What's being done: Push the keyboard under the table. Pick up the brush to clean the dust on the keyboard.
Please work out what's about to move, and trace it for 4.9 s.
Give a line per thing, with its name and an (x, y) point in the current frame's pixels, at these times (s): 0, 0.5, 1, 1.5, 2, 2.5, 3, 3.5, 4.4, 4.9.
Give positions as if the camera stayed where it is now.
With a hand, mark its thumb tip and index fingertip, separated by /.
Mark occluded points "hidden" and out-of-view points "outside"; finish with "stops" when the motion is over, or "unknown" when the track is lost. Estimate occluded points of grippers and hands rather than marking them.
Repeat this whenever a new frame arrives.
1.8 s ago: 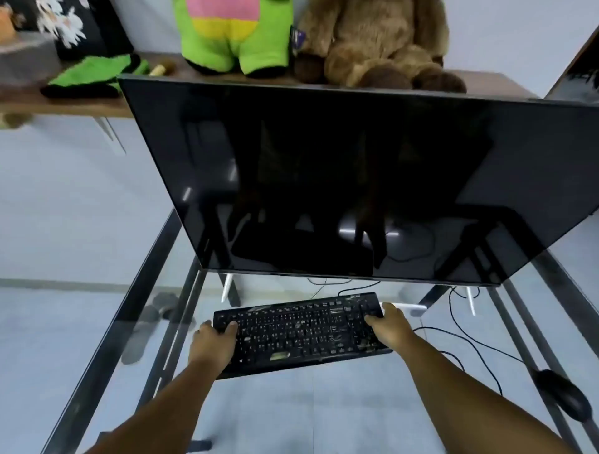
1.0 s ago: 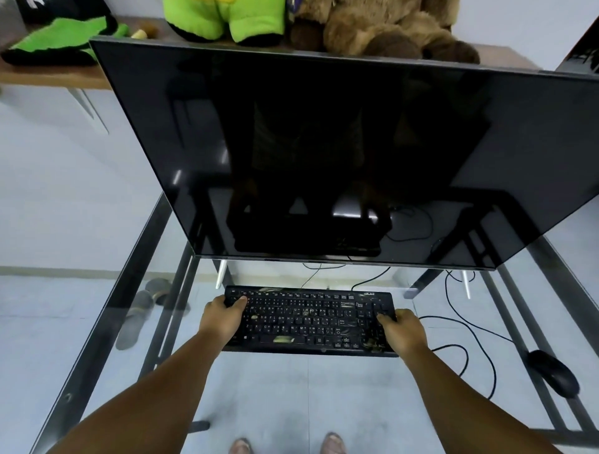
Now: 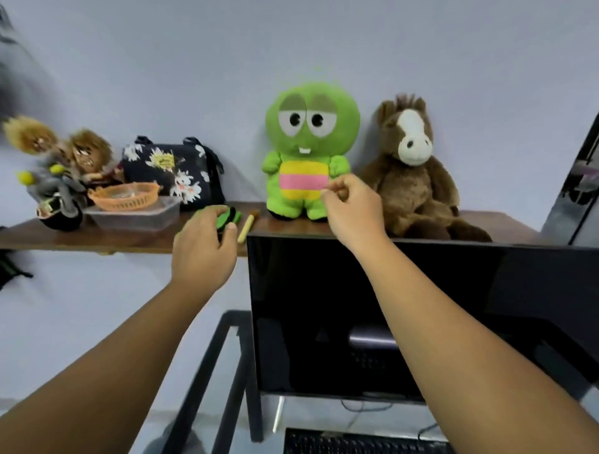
small wooden-handled brush: (248, 226) (248, 226) (248, 221) (280, 180) (368, 378) (350, 428) (322, 446) (365, 447) outside outside
left hand: (230, 222)/(225, 207) (204, 228)/(199, 215) (203, 236)/(199, 218) (219, 245)/(214, 218) (287, 417)/(281, 395) outside/(276, 448) outside/(276, 453) outside/(276, 442) outside/(326, 447) outside/(354, 448)
right hand: (325, 191)/(325, 191) (250, 217)/(257, 223) (247, 223)/(246, 237) (279, 202)/(288, 210) (389, 389)/(394, 387) (361, 425)/(364, 430) (329, 450)/(323, 445) (368, 453)/(361, 444) outside/(396, 452) outside

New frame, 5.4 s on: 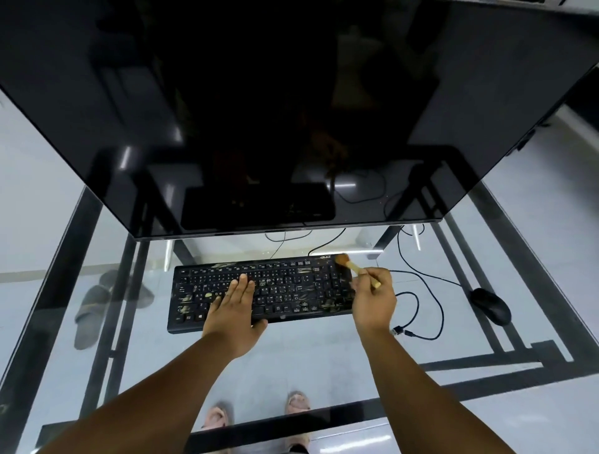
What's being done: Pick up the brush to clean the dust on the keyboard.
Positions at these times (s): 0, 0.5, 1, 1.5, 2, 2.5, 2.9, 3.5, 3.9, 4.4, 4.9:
small wooden-handled brush: (358, 271) (355, 267) (355, 274) (228, 276) (215, 291) (216, 303) (201, 319) (253, 299) (258, 290) (293, 305) (327, 299)
left hand: (265, 314)/(249, 277) (264, 313)/(247, 276) (245, 310)/(227, 274) (193, 322)/(165, 279) (179, 346)/(160, 293) (177, 347)/(159, 295) (176, 348)/(159, 295) (188, 329)/(170, 287) (210, 339)/(202, 298) (232, 335)/(222, 295) (245, 333)/(232, 294)
right hand: (363, 276)/(361, 276) (358, 272)/(358, 272) (359, 274)/(359, 279) (232, 268)/(237, 276) (223, 287)/(217, 290) (222, 302)/(215, 302) (208, 317)/(201, 318) (258, 299)/(254, 299) (261, 292)/(257, 287) (301, 305)/(295, 304) (331, 300)/(324, 300)

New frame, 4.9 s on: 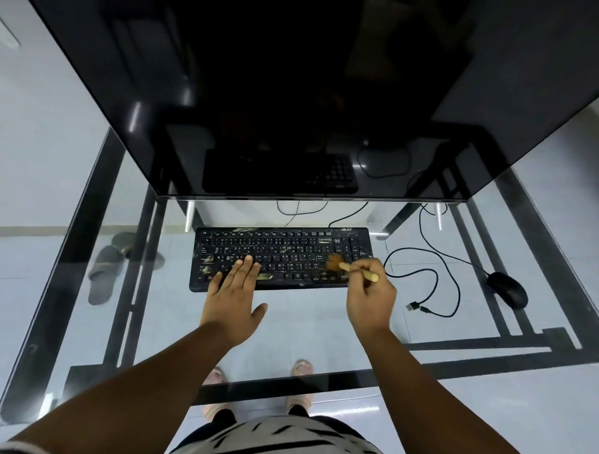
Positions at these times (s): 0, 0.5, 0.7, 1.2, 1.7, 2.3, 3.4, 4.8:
small wooden-handled brush: (352, 269) (357, 258) (362, 259) (381, 261) (404, 269) (412, 282) (295, 290) (234, 271)
left hand: (266, 296)/(254, 258) (280, 295)/(265, 252) (291, 296)/(276, 252) (300, 299)/(285, 254) (301, 300)/(286, 254) (299, 301)/(279, 255) (241, 302)/(208, 259) (187, 307)/(156, 270)
right hand: (356, 271)/(350, 269) (355, 261)/(350, 256) (364, 261)/(360, 256) (380, 264)/(376, 259) (399, 272)/(396, 268) (408, 281)/(403, 280) (306, 286)/(298, 285) (260, 275)/(255, 271)

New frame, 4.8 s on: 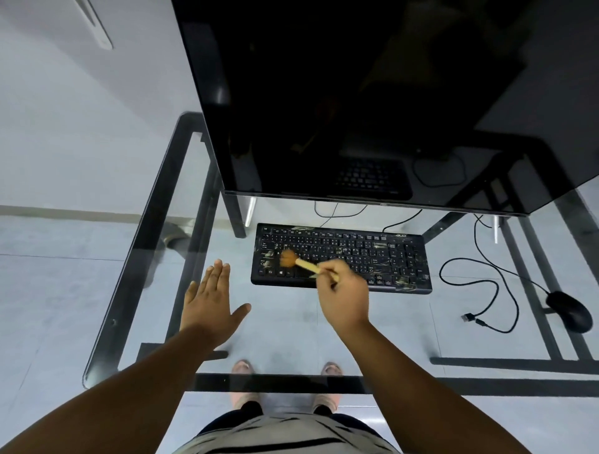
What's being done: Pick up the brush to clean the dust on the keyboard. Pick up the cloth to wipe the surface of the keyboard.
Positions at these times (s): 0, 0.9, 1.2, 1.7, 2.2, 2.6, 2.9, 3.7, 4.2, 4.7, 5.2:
small wooden-handled brush: (310, 267) (339, 312) (333, 313) (331, 316) stops
left hand: (249, 297)/(223, 260) (278, 282)/(267, 254) (278, 282)/(267, 254) (279, 282)/(267, 253) (257, 212)/(252, 188) (102, 28)/outside outside outside outside outside (133, 92)/(101, 16)
right hand: (323, 273)/(318, 269) (365, 315)/(354, 308) (359, 312)/(346, 307) (354, 316)/(344, 306) (341, 197)/(337, 176) outside outside outside outside outside outside

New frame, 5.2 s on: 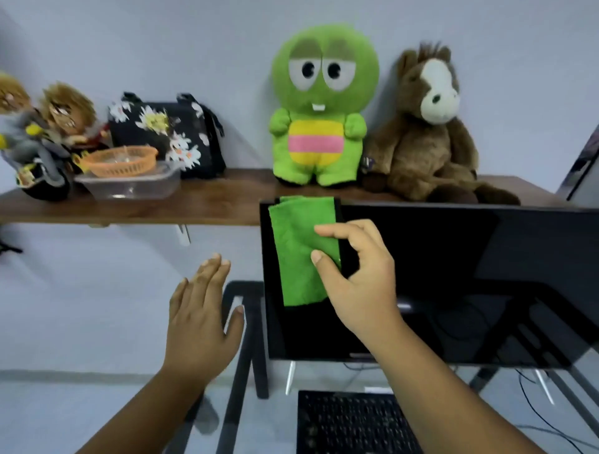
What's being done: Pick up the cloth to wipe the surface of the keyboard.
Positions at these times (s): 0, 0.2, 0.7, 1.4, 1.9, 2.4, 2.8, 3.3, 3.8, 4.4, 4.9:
green cloth with black trim: (307, 249) (349, 339) (369, 424) (345, 410) (337, 412) (323, 396) (314, 396) (316, 412) (309, 429) (313, 415) (329, 403)
left hand: (238, 307)/(226, 264) (278, 370)/(267, 324) (290, 430)/(280, 391) (292, 448)/(283, 410) (289, 453)/(282, 414) outside/(294, 414) outside/(293, 411) outside/(270, 407) (269, 422)/(300, 385) (269, 422)/(300, 384) (273, 429)/(299, 386)
right hand: (318, 254)/(317, 232) (356, 342)/(354, 326) (378, 425)/(370, 414) (347, 418)/(339, 386) (329, 441)/(328, 404) (331, 420)/(316, 392) (324, 415)/(305, 394) (332, 433)/(307, 415) (324, 448)/(298, 429) (325, 441)/(306, 412) (334, 428)/(320, 395)

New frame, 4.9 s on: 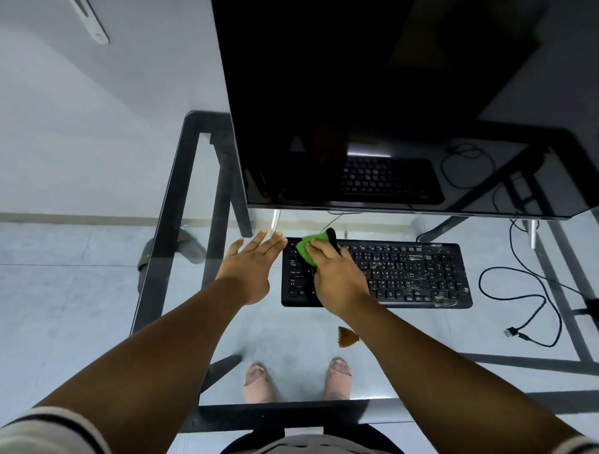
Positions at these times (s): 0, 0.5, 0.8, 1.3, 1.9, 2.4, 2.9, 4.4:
green cloth with black trim: (316, 248) (327, 243) (326, 252) (305, 288) (314, 276) (299, 276) (311, 296) (359, 275)
left hand: (255, 271)/(284, 232) (259, 274)/(284, 233) (259, 274)/(283, 233) (264, 283)/(283, 253) (253, 290)/(281, 255) (255, 289)/(281, 256) (281, 292)/(281, 258) (336, 308)/(319, 238)
right hand: (320, 270)/(307, 241) (331, 265)/(321, 238) (332, 277)/(314, 248) (328, 307)/(296, 295) (328, 296)/(304, 274) (316, 299)/(288, 274) (332, 316)/(302, 305) (371, 297)/(351, 274)

